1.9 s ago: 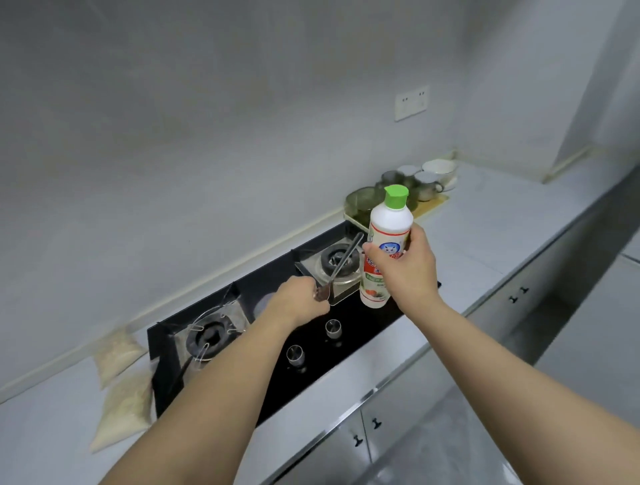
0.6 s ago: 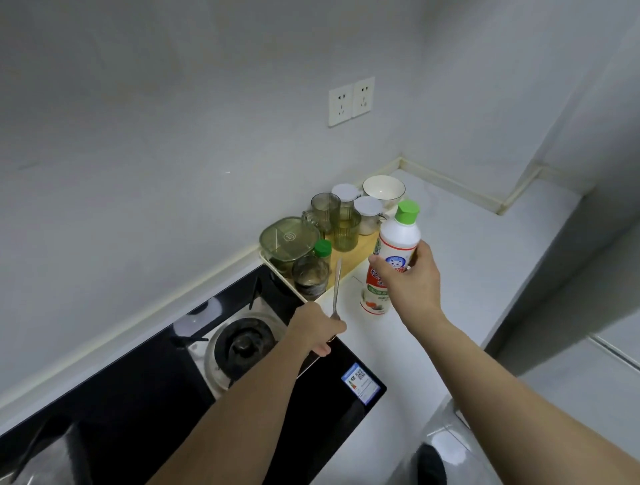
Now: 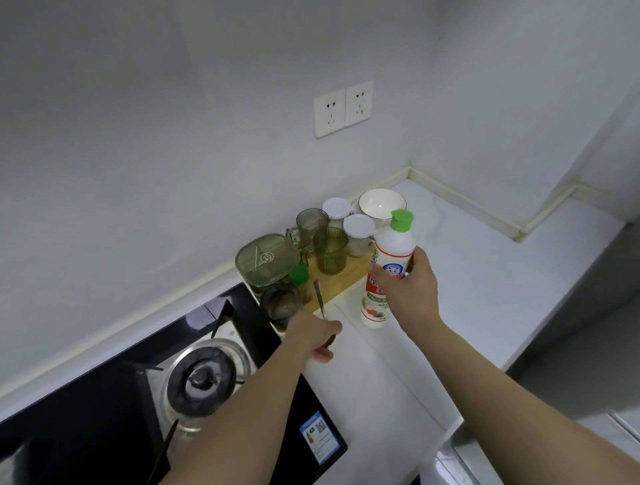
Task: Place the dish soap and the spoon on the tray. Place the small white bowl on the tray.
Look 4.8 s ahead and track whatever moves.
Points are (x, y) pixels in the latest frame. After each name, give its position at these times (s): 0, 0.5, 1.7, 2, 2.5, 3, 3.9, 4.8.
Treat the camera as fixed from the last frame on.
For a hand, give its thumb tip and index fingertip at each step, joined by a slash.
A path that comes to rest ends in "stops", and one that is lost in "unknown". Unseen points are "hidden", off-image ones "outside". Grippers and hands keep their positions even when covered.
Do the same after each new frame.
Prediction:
white dish soap bottle with green cap: (388, 270) (406, 237) (416, 222) (407, 217) (373, 223) (366, 231) (367, 233) hidden
metal spoon: (322, 305) (320, 276) (316, 265) (315, 269) (319, 272) (317, 273) (317, 273) hidden
left hand: (339, 329)/(324, 332) (347, 297)/(342, 310) (340, 278)/(336, 292) (336, 282)/(329, 294) (338, 296)/(322, 287) (340, 289)/(322, 283) (326, 322)/(313, 309) outside
right hand: (371, 264)/(396, 245) (386, 240)/(403, 222) (397, 228)/(411, 214) (389, 223)/(403, 208) (356, 233)/(367, 213) (353, 249)/(364, 223) (360, 296)/(361, 276) outside

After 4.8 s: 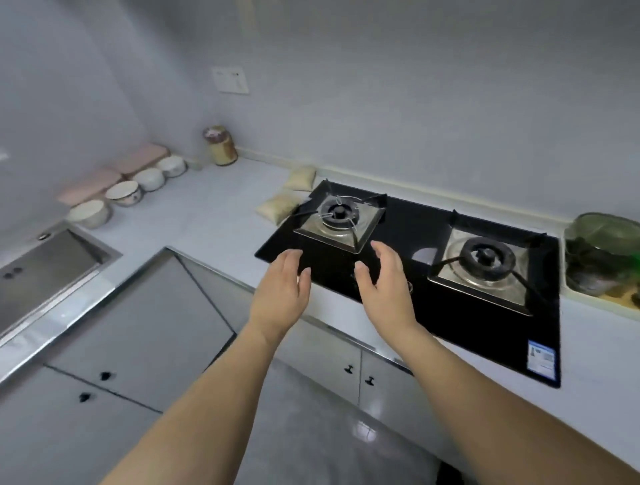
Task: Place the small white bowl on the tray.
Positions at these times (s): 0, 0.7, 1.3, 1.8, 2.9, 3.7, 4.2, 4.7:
left hand: (307, 267)/(300, 249) (167, 245)/(162, 236) (135, 190)/(131, 184) (131, 188)/(127, 184) (95, 198)/(71, 198) (111, 204)/(74, 201) stops
right hand: (361, 260)/(372, 237) (203, 226)/(212, 209) (170, 174)/(176, 164) (164, 169)/(170, 160) (113, 186)/(123, 168) (114, 200)/(122, 179) stops

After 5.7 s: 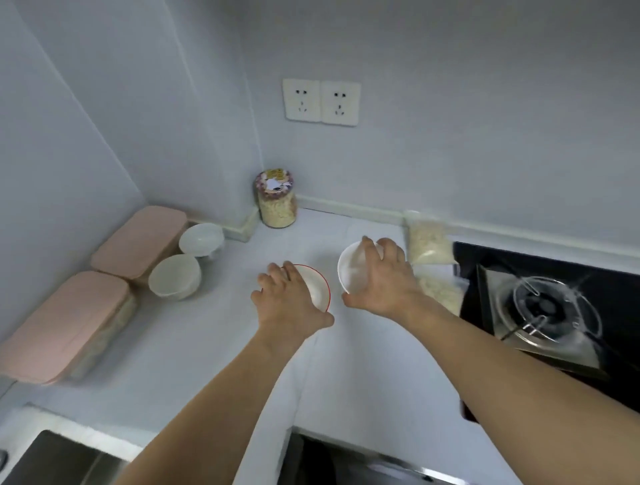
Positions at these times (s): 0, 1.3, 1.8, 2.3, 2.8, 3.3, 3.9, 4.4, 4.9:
small white bowl with red rim: (304, 291) outside outside outside outside outside outside outside outside
small white bowl with red pattern: (363, 269) outside outside outside outside outside outside outside outside
left hand: (329, 318)/(283, 263) outside outside outside outside outside outside outside outside
right hand: (342, 294)/(365, 234) outside outside outside outside outside outside outside outside

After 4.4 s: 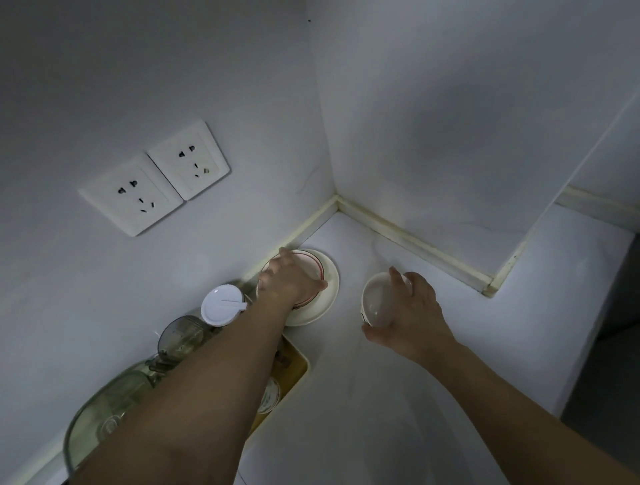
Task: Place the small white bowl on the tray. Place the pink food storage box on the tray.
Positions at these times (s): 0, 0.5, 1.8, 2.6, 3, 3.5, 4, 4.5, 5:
small white bowl with red pattern: (387, 300) (297, 254) (295, 284) stops
left hand: (328, 281)/(276, 248) (230, 268)/(218, 243) (45, 331)/(12, 305) unknown
right hand: (361, 327)/(393, 266) (279, 287)/(295, 220) (164, 276)/(187, 193) unknown

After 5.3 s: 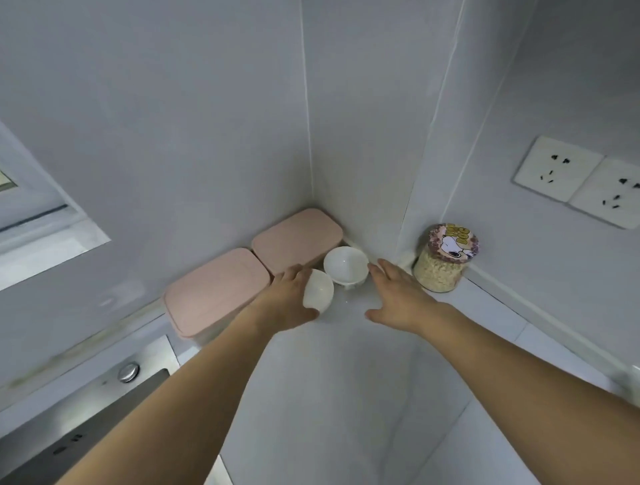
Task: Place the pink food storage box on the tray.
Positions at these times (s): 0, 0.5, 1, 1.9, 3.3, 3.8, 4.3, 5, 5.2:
small white bowl: (311, 292) (314, 291) (312, 299) (314, 315) hidden hidden hidden hidden hidden
small white bowl: (346, 267) (343, 266) (341, 271) (388, 315) hidden hidden hidden hidden hidden
left hand: (318, 313)/(307, 265) (326, 312)/(317, 265) (325, 320)/(315, 271) (332, 341)/(316, 286) unknown
right hand: (362, 310)/(368, 257) (344, 290)/(341, 239) (341, 295)/(340, 243) (375, 348)/(388, 283) unknown

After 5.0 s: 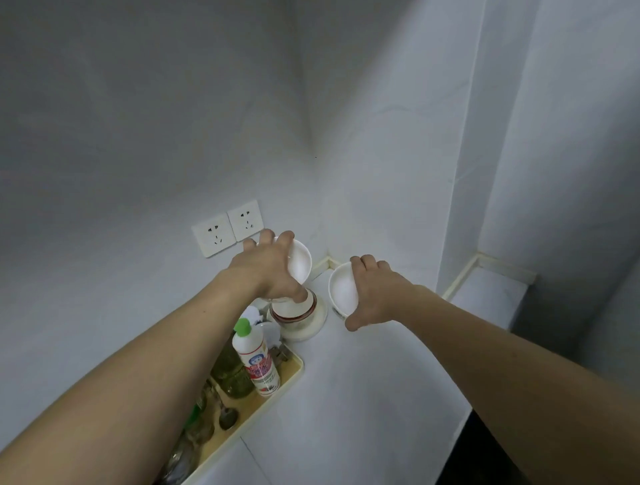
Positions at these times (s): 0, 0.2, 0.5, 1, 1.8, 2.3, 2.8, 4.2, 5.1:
small white bowl: (286, 263) (288, 252) (271, 253) (246, 272) (255, 277) (293, 274) (295, 282) (195, 354) hidden
small white bowl: (353, 290) (346, 284) (318, 284) (292, 294) (289, 298) (291, 303) (291, 303) (291, 303) hidden
left hand: (303, 298)/(292, 235) (302, 285)/(291, 232) (283, 281)/(272, 236) (260, 295)/(247, 257) (266, 297)/(252, 264) (306, 292)/(291, 265) (310, 298)/(292, 270) outside unknown
right hand: (347, 324)/(354, 260) (341, 311)/(347, 254) (312, 304)/(319, 257) (288, 307)/(290, 270) (286, 318)/(293, 271) (336, 340)/(344, 291) (329, 333)/(341, 289) outside unknown

